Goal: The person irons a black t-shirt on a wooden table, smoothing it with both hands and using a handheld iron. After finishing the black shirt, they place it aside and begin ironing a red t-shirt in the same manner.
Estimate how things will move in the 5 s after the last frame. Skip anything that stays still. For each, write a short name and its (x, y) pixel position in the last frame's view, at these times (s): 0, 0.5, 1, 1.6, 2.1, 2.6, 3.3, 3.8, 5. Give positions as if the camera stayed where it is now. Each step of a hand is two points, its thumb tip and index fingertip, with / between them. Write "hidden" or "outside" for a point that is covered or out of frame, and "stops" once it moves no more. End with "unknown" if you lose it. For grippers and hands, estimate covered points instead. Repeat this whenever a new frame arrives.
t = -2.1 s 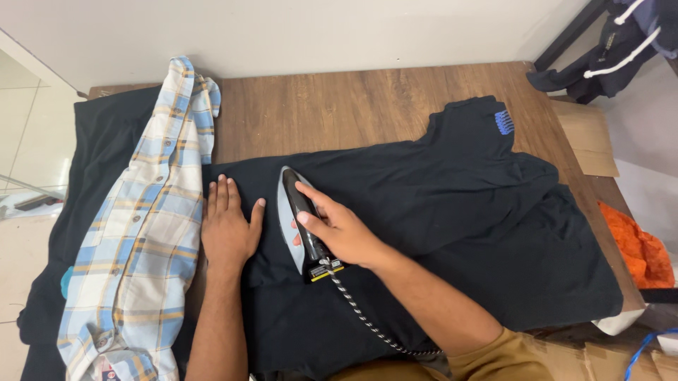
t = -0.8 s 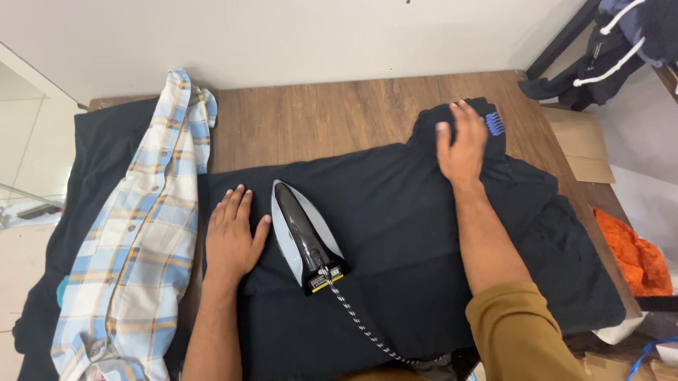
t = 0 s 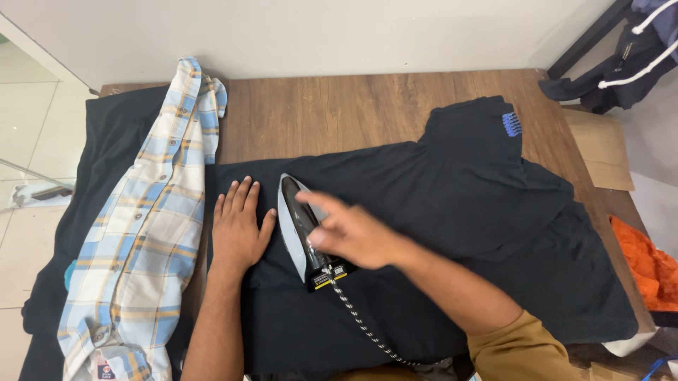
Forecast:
black and pale blue iron: (307, 231) (345, 213) (400, 205) (459, 200) (464, 202) (412, 228) (493, 187) (465, 163) (486, 152)
right hand: (317, 238)/(305, 194) (343, 221)/(334, 167) (401, 206)/(379, 165) (469, 196)/(443, 164) (477, 199)/(449, 166) (429, 236)/(389, 213) (509, 184)/(491, 152) (472, 141)/(466, 124) (498, 125)/(495, 115)

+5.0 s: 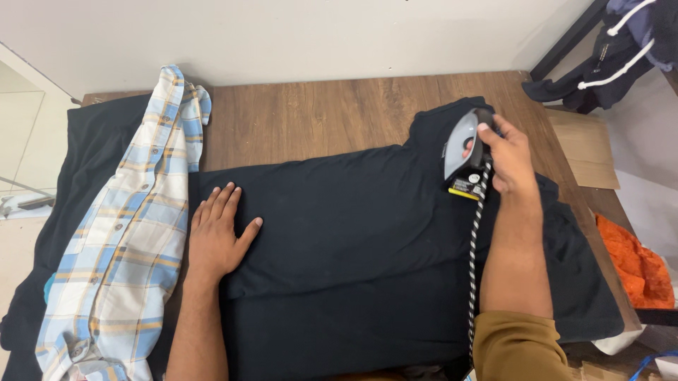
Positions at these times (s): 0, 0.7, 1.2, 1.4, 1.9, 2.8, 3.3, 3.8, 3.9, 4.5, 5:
black and pale blue iron: (468, 151) (531, 202) (568, 188) (564, 185) (546, 140) (573, 148) stops
black t-shirt: (387, 243) (387, 243) (387, 243) (387, 243) (387, 243) (375, 282) (382, 279) (349, 158) (347, 158) (372, 153) (359, 211)
left hand: (258, 221)/(235, 188) (258, 219)/(234, 188) (256, 219)/(234, 188) (256, 219)/(234, 188) (257, 222)/(236, 191) (278, 250)/(259, 216) (314, 378)/(294, 266) (246, 190)/(234, 157) (241, 186)/(233, 154) (224, 197)/(220, 186) (328, 272)/(288, 189)
right hand: (480, 125)/(478, 115) (540, 194)/(530, 168) (563, 189)/(587, 157) (567, 198)/(598, 160) (567, 147)/(580, 116) (482, 318)/(470, 238) (456, 233)/(439, 199) (414, 136)/(418, 111) (415, 138)/(420, 117) (498, 136)/(513, 119) (474, 222)/(490, 152)

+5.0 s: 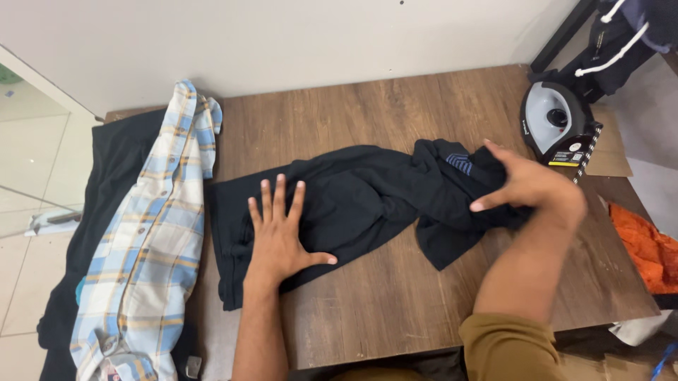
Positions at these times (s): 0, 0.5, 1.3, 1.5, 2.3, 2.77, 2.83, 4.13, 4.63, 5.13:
black t-shirt: (366, 201) (351, 208) (232, 216) (146, 217) (126, 215) stops
left hand: (339, 261)/(299, 184) (331, 266)/(308, 229) (139, 317)/(108, 329) (133, 343)/(112, 329) (335, 171)/(338, 150) (361, 186)/(356, 168) (361, 187)/(356, 168) (361, 181)/(355, 166) (229, 171)/(237, 156) (244, 163)/(254, 151)
right hand: (478, 209)/(490, 143) (441, 168)/(437, 128) (302, 155)/(294, 116) (310, 204)/(299, 168) (351, 150)/(352, 140) (468, 126)/(479, 120) (495, 120)/(507, 114) unknown

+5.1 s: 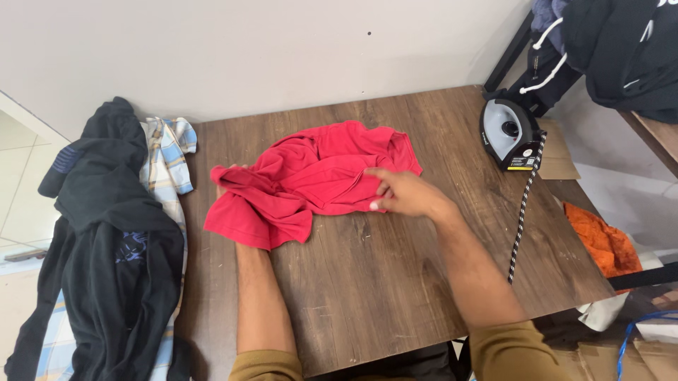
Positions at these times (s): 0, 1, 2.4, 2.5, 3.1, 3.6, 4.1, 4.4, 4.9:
red t-shirt: (316, 178) (314, 184) (355, 220) (355, 220) (353, 224) (360, 245) (360, 252) (355, 253) (335, 239)
left hand: (227, 181)/(236, 170) (270, 212)/(250, 162) (237, 300)/(234, 240) (226, 281)/(218, 229) (222, 238)/(210, 229) (192, 243)/(183, 234) (204, 265)/(200, 240) (183, 220)/(191, 205) (147, 192)/(149, 184)
right hand: (374, 210)/(367, 173) (356, 167)/(358, 158) (607, 186)/(611, 179) (591, 176)/(600, 161) (415, 182)/(425, 162) (527, 213)/(528, 208) (486, 195)/(483, 184) (472, 198)/(485, 184) (468, 208)/(442, 189)

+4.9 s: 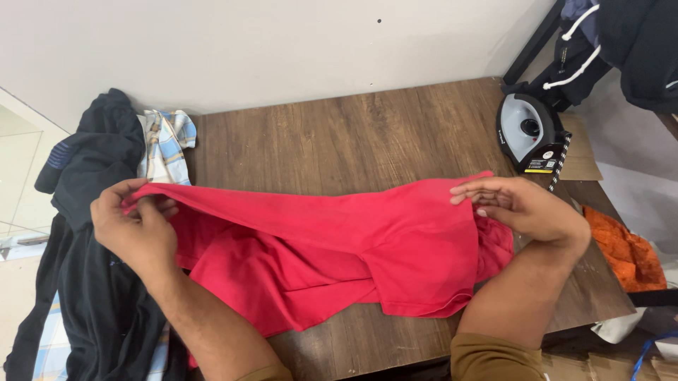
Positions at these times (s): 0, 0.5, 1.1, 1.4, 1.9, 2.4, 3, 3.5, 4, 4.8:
black and pale blue iron: (530, 131) (530, 131) (530, 131) (530, 131) (530, 131) (530, 131) (530, 131) (530, 131) (530, 131) (544, 131)
red t-shirt: (339, 246) (340, 212) (343, 209) (339, 207) (348, 213) (347, 238) (363, 227) (364, 220) (362, 232) (359, 237)
left hand: (143, 192)/(144, 184) (158, 181)/(138, 171) (236, 191)/(222, 177) (268, 276)/(253, 250) (253, 345)/(255, 332) (258, 276)/(252, 261) (298, 160)/(265, 136) (285, 160)/(266, 147) (264, 197)/(242, 174) (265, 204)/(240, 180)
right hand: (483, 215)/(455, 194) (497, 140)/(504, 133) (458, 176)/(455, 154) (448, 224)/(445, 200) (536, 304)/(523, 289) (446, 238)/(435, 208) (441, 149)/(461, 121) (454, 135)/(468, 117) (462, 156)/(468, 140) (556, 124)/(573, 117)

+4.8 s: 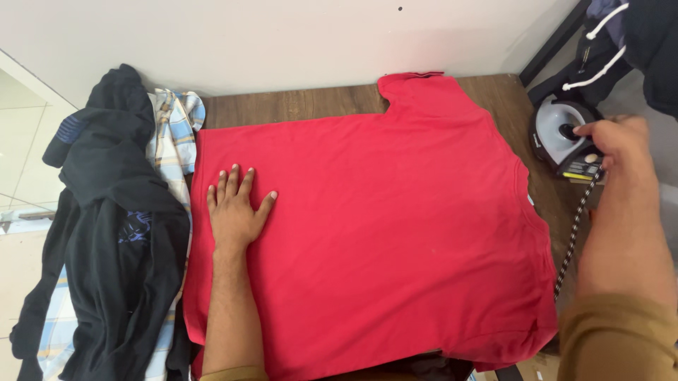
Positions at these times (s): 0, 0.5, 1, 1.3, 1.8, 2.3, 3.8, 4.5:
black and pale blue iron: (567, 137) (399, 211) (361, 182) stops
red t-shirt: (373, 233) (373, 233) (373, 233) (375, 229) (374, 210) (379, 199) stops
left hand: (274, 194)/(249, 168) (275, 195)/(250, 169) (278, 193)/(250, 167) (281, 184)/(248, 157) (288, 159)/(254, 135) (290, 151)/(267, 138) (289, 158)/(276, 145) (290, 158)/(275, 142)
right hand: (577, 130)/(595, 123) (420, 219)/(430, 166) (433, 190)/(459, 160) (467, 161)/(490, 138) (469, 122)/(485, 101) (469, 112)/(483, 95) (580, 305)/(561, 295) (507, 247)/(507, 239)

